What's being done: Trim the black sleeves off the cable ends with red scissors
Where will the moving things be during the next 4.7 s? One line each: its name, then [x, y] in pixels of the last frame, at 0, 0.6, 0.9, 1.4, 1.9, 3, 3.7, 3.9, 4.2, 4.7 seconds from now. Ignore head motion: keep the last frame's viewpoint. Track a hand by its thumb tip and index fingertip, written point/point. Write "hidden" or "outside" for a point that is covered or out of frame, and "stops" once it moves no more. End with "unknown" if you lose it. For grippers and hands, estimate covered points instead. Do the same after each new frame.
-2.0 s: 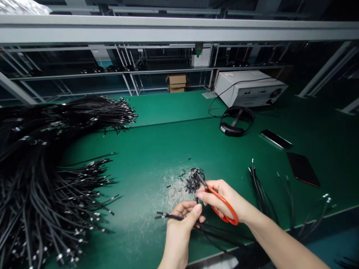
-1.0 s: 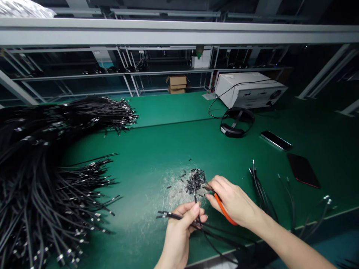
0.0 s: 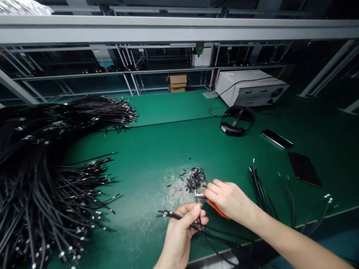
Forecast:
red scissors: [213, 205] [219, 198] [224, 192] [271, 178] [242, 213] [204, 182] [207, 214] [217, 206] [219, 213] [219, 213]
small bunch of black cables: [192, 221] [192, 220] [194, 215] [198, 207] [197, 208] [193, 225] [190, 222] [189, 223] stops
single black cable: hidden hidden [213, 214] [248, 196] [220, 180] stops
left hand: [199, 207]/[200, 206] [200, 205]/[199, 204] [208, 211]/[203, 205] [202, 199]/[197, 193] [194, 196]/[196, 191] [206, 207]/[206, 211] [204, 207]/[203, 210] [202, 207]/[202, 209] [202, 206]/[206, 212] [201, 205]/[204, 209]
right hand: [209, 195]/[210, 199] [200, 190]/[202, 195] [206, 181]/[211, 189] [255, 164]/[254, 169] [228, 199]/[227, 201] [191, 175]/[195, 180] [199, 204]/[202, 207] [206, 200]/[207, 198] [209, 208]/[213, 203] [210, 206]/[213, 203]

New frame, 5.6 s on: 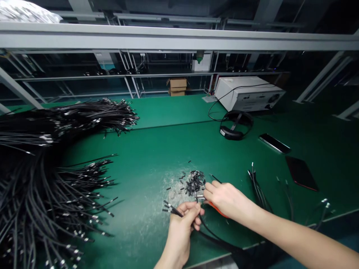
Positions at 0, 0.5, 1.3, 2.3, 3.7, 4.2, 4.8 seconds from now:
red scissors: [213, 206] [219, 199] [222, 204] [219, 203] [222, 209] [217, 210] [215, 209]
left hand: [199, 204]/[200, 207] [198, 203]/[198, 206] [203, 207]/[207, 209] [203, 206]/[204, 208] [203, 210]/[206, 209] [205, 210]/[208, 209] [202, 209]/[204, 208]
right hand: [210, 198]/[210, 200] [203, 192]/[202, 188] [204, 199]/[203, 204] [201, 195]/[200, 195] [212, 200]/[213, 200] [213, 201]/[214, 204] [210, 199]/[213, 203]

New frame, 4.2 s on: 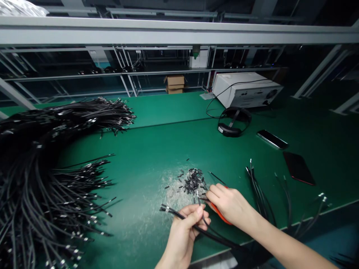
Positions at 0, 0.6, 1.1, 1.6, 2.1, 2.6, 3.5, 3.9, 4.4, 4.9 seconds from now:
red scissors: [215, 208] [212, 208] [214, 198] [213, 199] [218, 199] [220, 196] [225, 206] [235, 199] [241, 179] [206, 193]
single black cable: hidden hidden hidden hidden hidden hidden hidden [239, 182] [249, 178] [254, 186]
left hand: [202, 208]/[205, 207] [199, 208]/[202, 206] [197, 206]/[199, 206] [200, 206]/[204, 208] [202, 208]/[202, 213] [203, 206]/[202, 207] [206, 209]/[208, 212] [201, 209]/[203, 212] [192, 201]/[194, 202] [196, 208]/[199, 213]
right hand: [211, 199]/[212, 202] [207, 198]/[210, 201] [201, 191]/[205, 194] [196, 194]/[196, 199] [198, 199]/[199, 201] [201, 192]/[203, 197] [207, 198]/[207, 201] [227, 182]/[227, 181] [232, 167]/[235, 168] [189, 179]/[191, 188]

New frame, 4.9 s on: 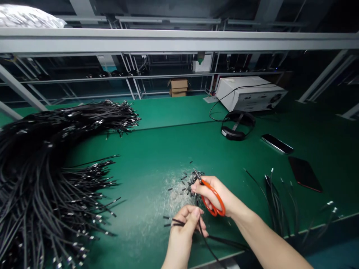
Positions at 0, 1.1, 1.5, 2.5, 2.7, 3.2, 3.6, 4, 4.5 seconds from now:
red scissors: [211, 195] [216, 215] [216, 215] [213, 207] [218, 202] [219, 204] [221, 202] [220, 210] [219, 211]
left hand: [201, 209]/[204, 215] [200, 207]/[200, 206] [203, 207]/[202, 205] [200, 203]/[200, 200] [199, 204]/[200, 202] [200, 206]/[202, 210] [202, 207]/[205, 211] [204, 207]/[201, 207] [203, 209]/[202, 207]
right hand: [194, 181]/[197, 190] [205, 204]/[203, 203] [209, 205]/[210, 205] [206, 197]/[208, 200] [203, 196]/[206, 200] [200, 197]/[201, 201] [204, 190]/[201, 194] [201, 197]/[205, 203] [204, 198]/[203, 204]

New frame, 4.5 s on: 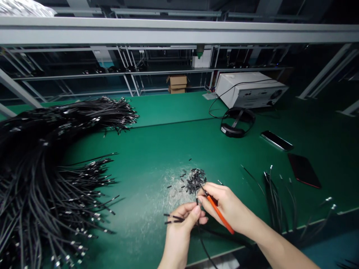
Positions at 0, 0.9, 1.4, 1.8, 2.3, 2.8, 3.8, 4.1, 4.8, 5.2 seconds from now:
red scissors: [217, 210] [215, 210] [212, 208] [213, 205] [214, 203] [219, 206] [225, 205] [225, 205] [253, 222] [258, 199]
small bunch of black cables: [194, 225] [193, 225] [191, 223] [191, 222] [192, 222] [194, 225] [195, 228] [194, 225] [197, 219] [197, 216]
left hand: [201, 208]/[200, 205] [199, 206]/[201, 206] [196, 206]/[199, 203] [195, 204]/[198, 203] [195, 203]/[201, 205] [201, 210]/[202, 211] [203, 209]/[207, 212] [202, 209]/[201, 211] [201, 205]/[203, 203] [195, 204]/[199, 199]
right hand: [202, 197]/[201, 203] [211, 198]/[210, 203] [208, 197]/[209, 201] [205, 195]/[207, 198] [196, 193]/[197, 198] [200, 195]/[195, 197] [203, 199]/[203, 204] [203, 197]/[205, 201] [240, 203]/[239, 203] [249, 186]/[250, 181]

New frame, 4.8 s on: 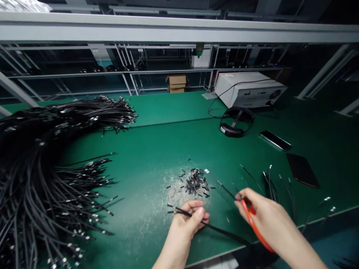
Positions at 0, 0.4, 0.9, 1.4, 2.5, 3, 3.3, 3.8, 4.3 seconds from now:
red scissors: [253, 223] [258, 200] [206, 203] [207, 195] [214, 216] [213, 212] [211, 207] [212, 201] [215, 210]
small bunch of black cables: [196, 220] [197, 217] [194, 230] [192, 228] [194, 230] [193, 230] [192, 225] [191, 227] [194, 226]
left hand: [200, 206]/[202, 203] [195, 204]/[198, 200] [202, 214]/[205, 220] [197, 209]/[197, 215] [198, 207]/[199, 209] [197, 208]/[198, 209] [195, 204]/[196, 205] [195, 204]/[198, 204] [201, 208]/[199, 206]
right hand: [240, 203]/[238, 204] [249, 186]/[250, 181] [186, 200]/[193, 204] [191, 186]/[199, 192] [203, 209]/[208, 207] [204, 205]/[208, 205] [204, 201]/[205, 200] [196, 190]/[194, 192] [196, 199]/[200, 202]

